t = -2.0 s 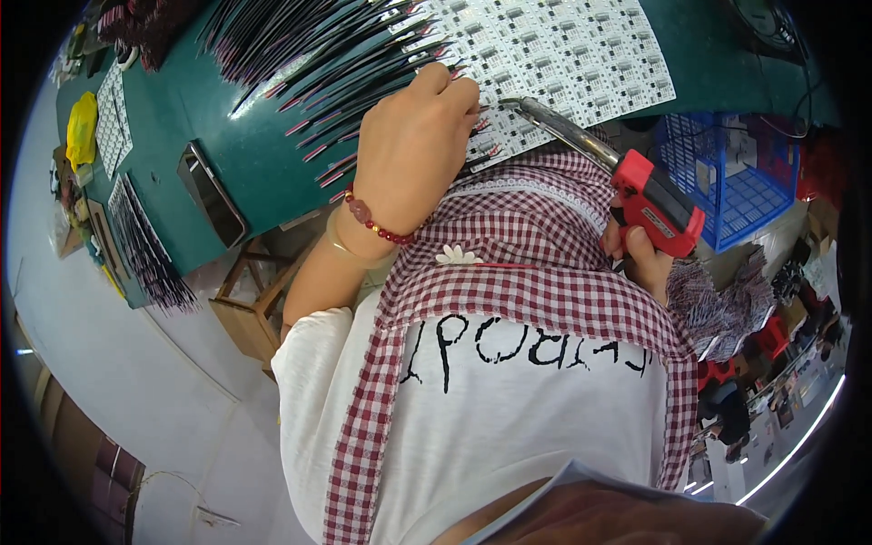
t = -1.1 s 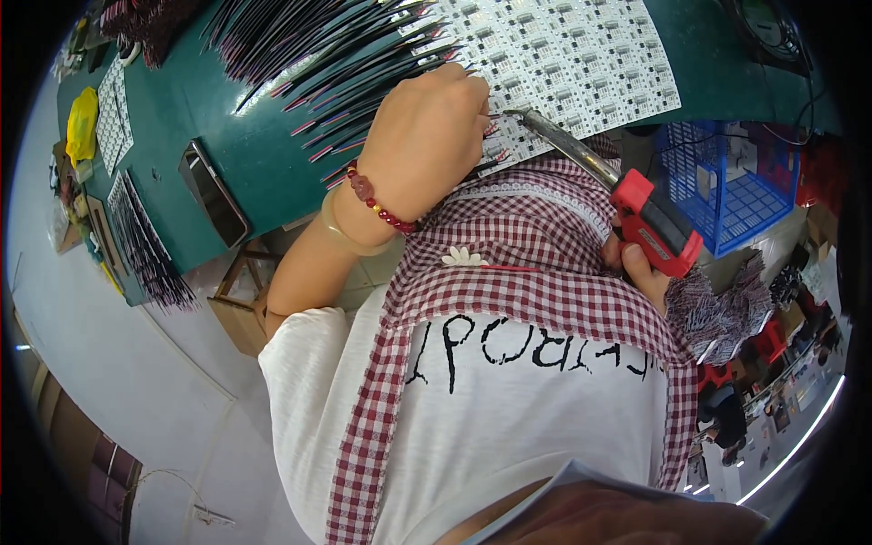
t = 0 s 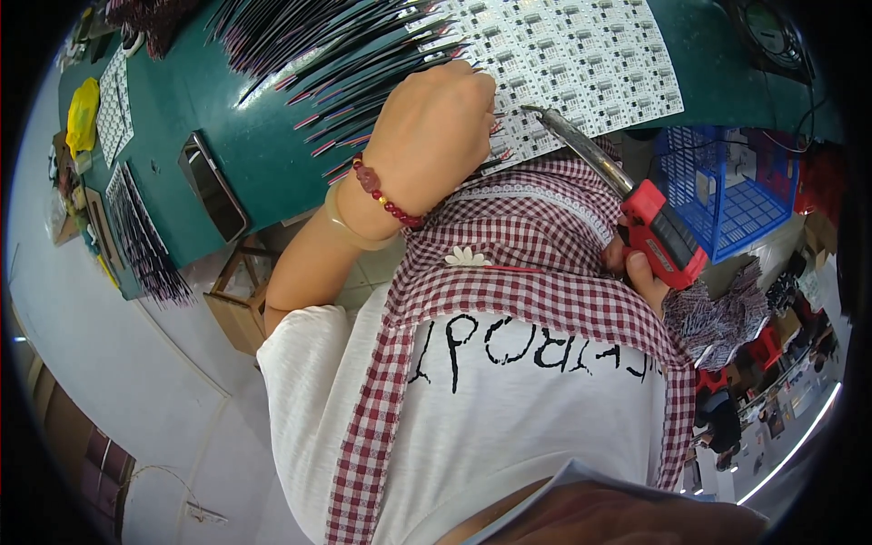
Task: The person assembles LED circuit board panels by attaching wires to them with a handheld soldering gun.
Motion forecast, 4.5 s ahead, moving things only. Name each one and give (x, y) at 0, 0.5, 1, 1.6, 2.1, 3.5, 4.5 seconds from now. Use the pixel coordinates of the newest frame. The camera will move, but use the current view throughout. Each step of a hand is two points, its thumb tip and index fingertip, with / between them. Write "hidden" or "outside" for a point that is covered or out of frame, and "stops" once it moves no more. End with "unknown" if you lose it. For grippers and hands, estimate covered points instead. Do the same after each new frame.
red soldering gun: (650, 213) (638, 212) (639, 212) (640, 213) (659, 210) (687, 171) (635, 188)
single black wire: hidden hidden hidden hidden hidden (248, 0) (342, 159)
left hand: (482, 111)/(473, 112) (487, 113)/(479, 108) (489, 117)/(480, 109) (487, 114)/(478, 110) (485, 117)/(479, 112) outside (467, 110)/(459, 108)
right hand: (627, 254)/(619, 221) (622, 253)/(615, 225) (614, 255)/(611, 227) (620, 256)/(615, 234) (641, 249)/(625, 216) (675, 208)/(655, 169) (624, 233)/(616, 201)

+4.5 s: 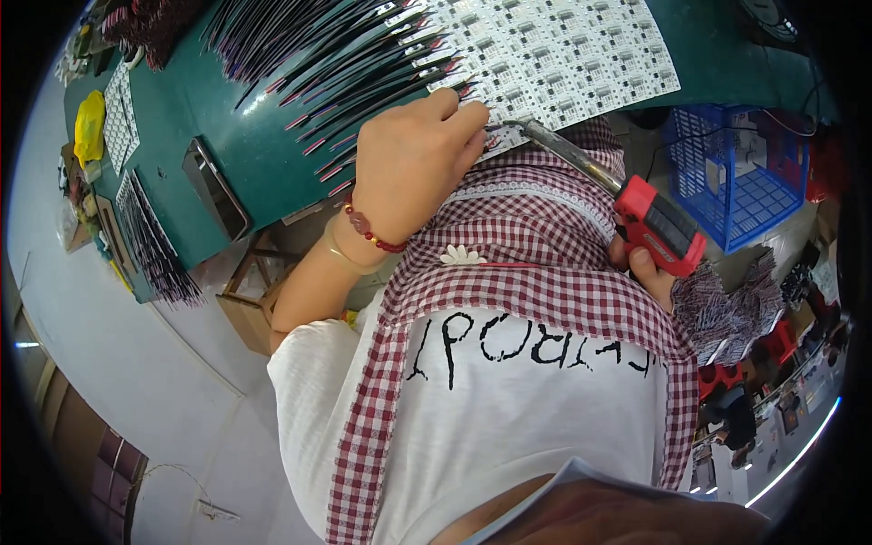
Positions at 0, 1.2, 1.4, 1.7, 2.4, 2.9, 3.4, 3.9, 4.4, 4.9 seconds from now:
red soldering gun: (642, 207) (649, 220) (647, 219) (637, 215) (643, 217) (693, 204) (766, 154) (799, 173) (795, 153) (725, 84)
left hand: (477, 131)/(468, 130) (477, 131)/(469, 129) (483, 131)/(476, 128) (488, 132)/(482, 127) (488, 130)/(484, 126) (488, 134)/(482, 129) outside unknown
right hand: (628, 253)/(623, 218) (630, 263)/(618, 247) (628, 260)/(618, 245) (623, 257)/(616, 237) (628, 261)/(618, 239) (682, 249)/(657, 196) (763, 189)/(730, 137) (791, 203)/(763, 148) (790, 193)/(753, 128) (731, 134)/(678, 84)

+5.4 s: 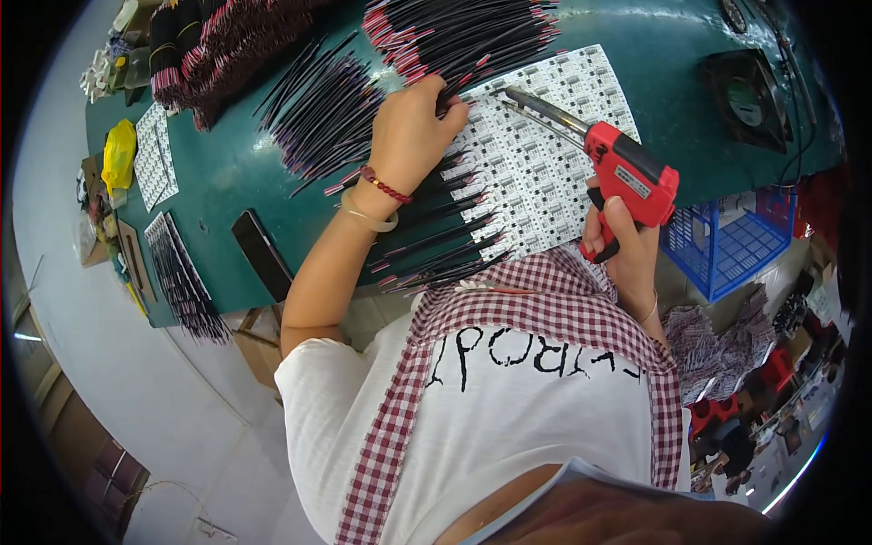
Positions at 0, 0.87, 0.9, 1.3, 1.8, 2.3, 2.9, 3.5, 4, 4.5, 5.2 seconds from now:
red soldering gun: (616, 161) (600, 148) (605, 148) (592, 150) (601, 148) (602, 161) (602, 163) (619, 165) (599, 166) (594, 166) (639, 175)
handful of red-tipped black wires: (439, 106) (443, 94) (443, 94) (443, 94) (442, 96) (452, 98) (453, 96) (453, 94) (456, 91) (455, 93) (446, 81)
left hand: (460, 104)/(444, 105) (456, 100)/(437, 102) (457, 100)/(437, 102) (458, 99)/(438, 103) (454, 99)/(436, 105) (468, 106)/(447, 107) (468, 102)/(447, 101) (467, 100)/(447, 101) (468, 100)/(450, 101) (469, 100)/(448, 97) (451, 87)/(441, 75)
right hand: (608, 197)/(591, 180) (587, 186)/(577, 187) (591, 185)/(580, 184) (582, 186)/(575, 191) (592, 182)/(580, 172) (593, 196)/(580, 190) (595, 197)/(583, 196) (608, 196)/(593, 181) (586, 200)/(574, 197) (581, 203)/(573, 198) (627, 206)/(610, 186)

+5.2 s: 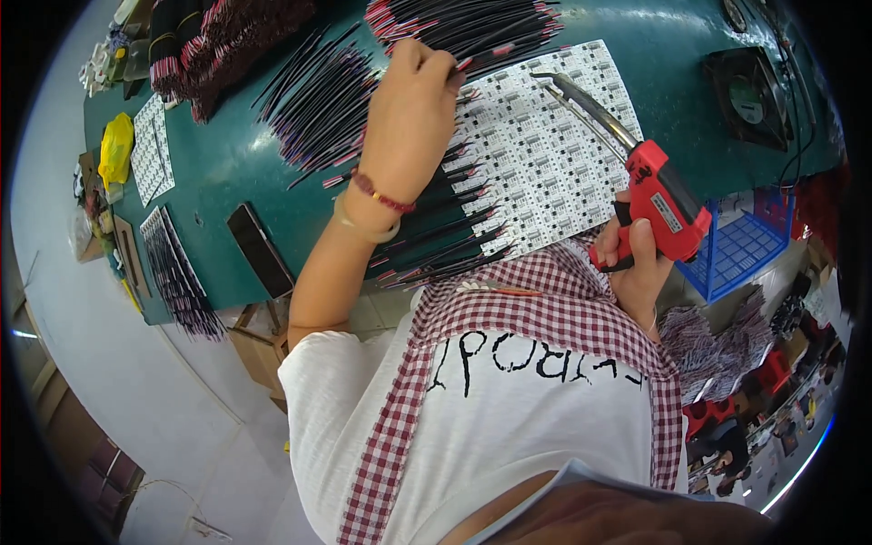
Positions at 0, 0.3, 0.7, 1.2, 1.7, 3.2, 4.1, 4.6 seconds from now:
red soldering gun: (654, 184) (640, 184) (604, 175) (617, 193) (624, 196) (618, 200) stops
handful of red-tipped black wires: (450, 74) (447, 109) (445, 122) (455, 125) stops
left hand: (454, 80)/(444, 67) (464, 107)/(449, 103) (459, 122)/(439, 127) (470, 129)/(448, 130) (468, 126)/(447, 127) (471, 121)/(458, 114) (471, 121)/(460, 121) (471, 120)/(461, 121)
right hand: (639, 217)/(622, 192) (630, 217)/(615, 194) (596, 209)/(582, 197) (602, 229)/(595, 252) (608, 233)/(597, 216) (604, 235)/(593, 220) (607, 237)/(594, 227) (608, 240)/(597, 219)

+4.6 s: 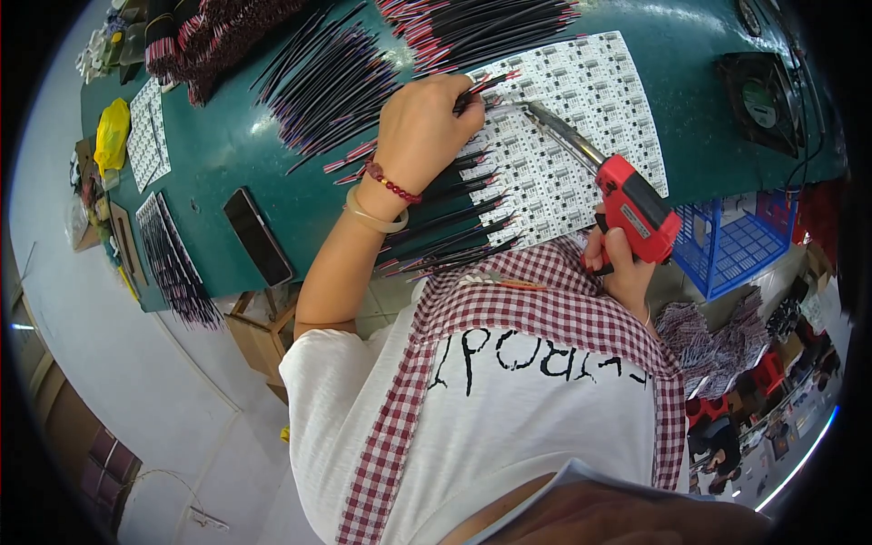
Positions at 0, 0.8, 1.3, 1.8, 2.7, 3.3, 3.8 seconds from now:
red soldering gun: (625, 192) (668, 209) (636, 202) (621, 197) (619, 193) (623, 188) (626, 187)
handful of red-tipped black wires: (461, 99) (416, 74) (468, 126) (475, 121) stops
left hand: (475, 100)/(464, 101) (420, 74)/(413, 50) (483, 124)/(471, 119) stops
right hand: (612, 226)/(601, 206) (655, 240)/(639, 210) (623, 234)/(609, 208) (608, 229)/(595, 208) (604, 226)/(592, 213) (612, 220)/(597, 201) (616, 220)/(602, 201)

